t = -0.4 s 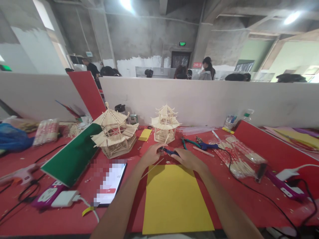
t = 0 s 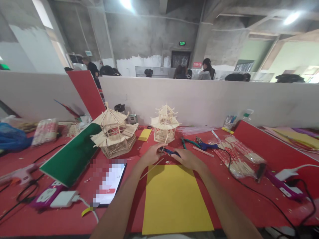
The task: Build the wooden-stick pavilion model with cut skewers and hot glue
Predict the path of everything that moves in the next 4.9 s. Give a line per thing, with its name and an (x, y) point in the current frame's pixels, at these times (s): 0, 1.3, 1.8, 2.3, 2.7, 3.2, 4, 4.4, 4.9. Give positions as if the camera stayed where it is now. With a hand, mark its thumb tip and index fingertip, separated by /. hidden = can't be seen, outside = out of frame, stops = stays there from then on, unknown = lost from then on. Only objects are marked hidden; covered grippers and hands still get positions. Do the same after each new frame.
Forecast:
blue-handled cutting pliers: (170, 153) (188, 162) (191, 166) stops
wooden skewer: (164, 145) (175, 160) (176, 160) (173, 160) (174, 157) (174, 155) (177, 150) (176, 147) (177, 146)
left hand: (164, 154)/(169, 145) (169, 161)/(169, 163) (169, 163)/(169, 165) unknown
right hand: (173, 155)/(174, 157) (185, 162)/(185, 155) (182, 162)/(181, 151) (176, 158)/(175, 160) (175, 154)/(174, 156) (173, 159)/(171, 160) (172, 155)/(172, 154) (173, 155)/(172, 151) (174, 152)/(173, 147)

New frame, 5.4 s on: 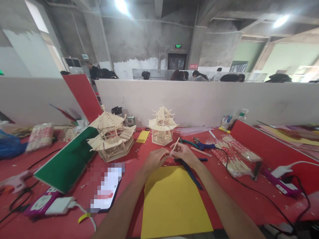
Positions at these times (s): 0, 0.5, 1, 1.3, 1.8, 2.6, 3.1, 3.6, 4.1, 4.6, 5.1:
wooden skewer: (175, 147) (175, 147) (175, 148) (176, 148) (173, 148) (172, 151) (172, 150) (172, 151) (173, 151) (169, 148) (164, 146)
left hand: (170, 156)/(170, 156) (170, 157)/(170, 157) (170, 158)/(171, 158) (170, 157)/(170, 157) (171, 155)/(170, 154) (170, 155)/(168, 157) (171, 157)/(168, 158) (170, 157)/(168, 158) (171, 157)/(169, 158) (167, 155)/(166, 155) (164, 152)/(163, 152)
right hand: (171, 153)/(171, 148) (172, 153)/(171, 148) (172, 155)/(171, 150) (172, 154)/(171, 150) (170, 155)/(169, 152) (170, 155)/(168, 154) (169, 155)/(168, 154) (169, 155)/(168, 155) (169, 155)/(168, 154) (173, 152)/(172, 149) (184, 171)/(186, 156)

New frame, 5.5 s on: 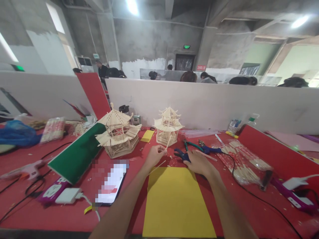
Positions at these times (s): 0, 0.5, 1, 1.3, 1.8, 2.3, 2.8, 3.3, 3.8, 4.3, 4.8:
blue-handled cutting pliers: (184, 157) (175, 152) (173, 152) (173, 153) (172, 153) (172, 153) (172, 151) (171, 149) (170, 147) stops
wooden skewer: (167, 145) (166, 144) (166, 144) (166, 144) (165, 144) (166, 144) (167, 143) (167, 140) (167, 138) (165, 138) (166, 141)
left hand: (167, 151)/(166, 152) (165, 150)/(164, 152) (164, 150)/(163, 152) (163, 150)/(163, 152) (163, 151)/(163, 152) (163, 150)/(162, 152) (163, 148)/(164, 149) (161, 144)/(162, 145) (160, 142)/(161, 142) stops
right hand: (186, 161)/(187, 156) (178, 155)/(179, 153) (175, 156)/(176, 155) (174, 156)/(176, 155) (173, 157)/(176, 155) (173, 157)/(176, 157) (174, 154)/(174, 155) (174, 152)/(172, 153) (174, 151)/(172, 150) (172, 152)/(170, 151) (172, 152)/(169, 151)

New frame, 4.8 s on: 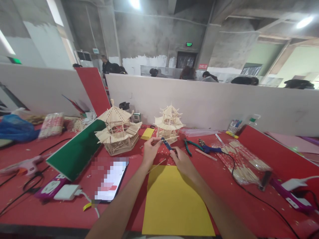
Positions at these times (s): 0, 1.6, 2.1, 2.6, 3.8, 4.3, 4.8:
blue-handled cutting pliers: (169, 147) (171, 145) (174, 148) (186, 147) stops
wooden skewer: (167, 139) (169, 139) (161, 135) (177, 144) (181, 146) stops
left hand: (163, 141)/(161, 140) (164, 141)/(163, 141) (156, 138)/(155, 136) (170, 145)/(168, 144) (174, 150)/(174, 149) stops
right hand: (172, 151)/(170, 150) (172, 150)/(169, 150) (172, 155)/(172, 150) (178, 146)/(182, 142) (176, 148)/(178, 147) (176, 147)/(182, 144) (176, 147)/(180, 146)

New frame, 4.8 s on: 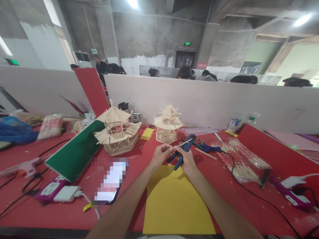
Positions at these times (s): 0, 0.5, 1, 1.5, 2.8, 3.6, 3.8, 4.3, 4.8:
blue-handled cutting pliers: (184, 148) (184, 148) (183, 148) (183, 148) (182, 149) (177, 153) stops
wooden skewer: (182, 144) (181, 144) (180, 145) (179, 145) (168, 139) (174, 142) stops
left hand: (173, 149)/(174, 150) (175, 149)/(174, 151) (174, 150)/(173, 153) (174, 150)/(172, 154) (166, 143)/(166, 145) (168, 148)/(169, 149) stops
right hand: (176, 147)/(179, 146) (176, 147)/(179, 145) (174, 148)/(179, 145) (173, 150)/(178, 146) (178, 151)/(178, 151) (173, 153)/(173, 155) stops

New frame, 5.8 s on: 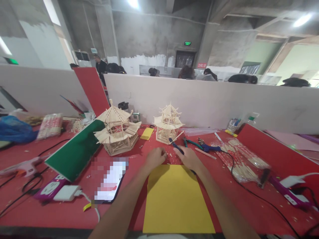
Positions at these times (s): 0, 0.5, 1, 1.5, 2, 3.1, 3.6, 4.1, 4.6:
blue-handled cutting pliers: (178, 149) (174, 152) (172, 154) (171, 154) (171, 154) (170, 153) stops
wooden skewer: (176, 139) (171, 143) stops
left hand: (166, 154)/(165, 157) (166, 152)/(173, 144) (166, 155)/(173, 149) (164, 154)/(173, 148) (165, 154)/(172, 148) (167, 154)/(171, 152) stops
right hand: (175, 149)/(175, 154) (173, 155)/(172, 156) (171, 158)/(177, 162) (171, 157)/(177, 159) (171, 157)/(177, 160) (171, 158)/(171, 156) (170, 156)/(173, 157) (173, 151)/(176, 157) (172, 150)/(176, 157)

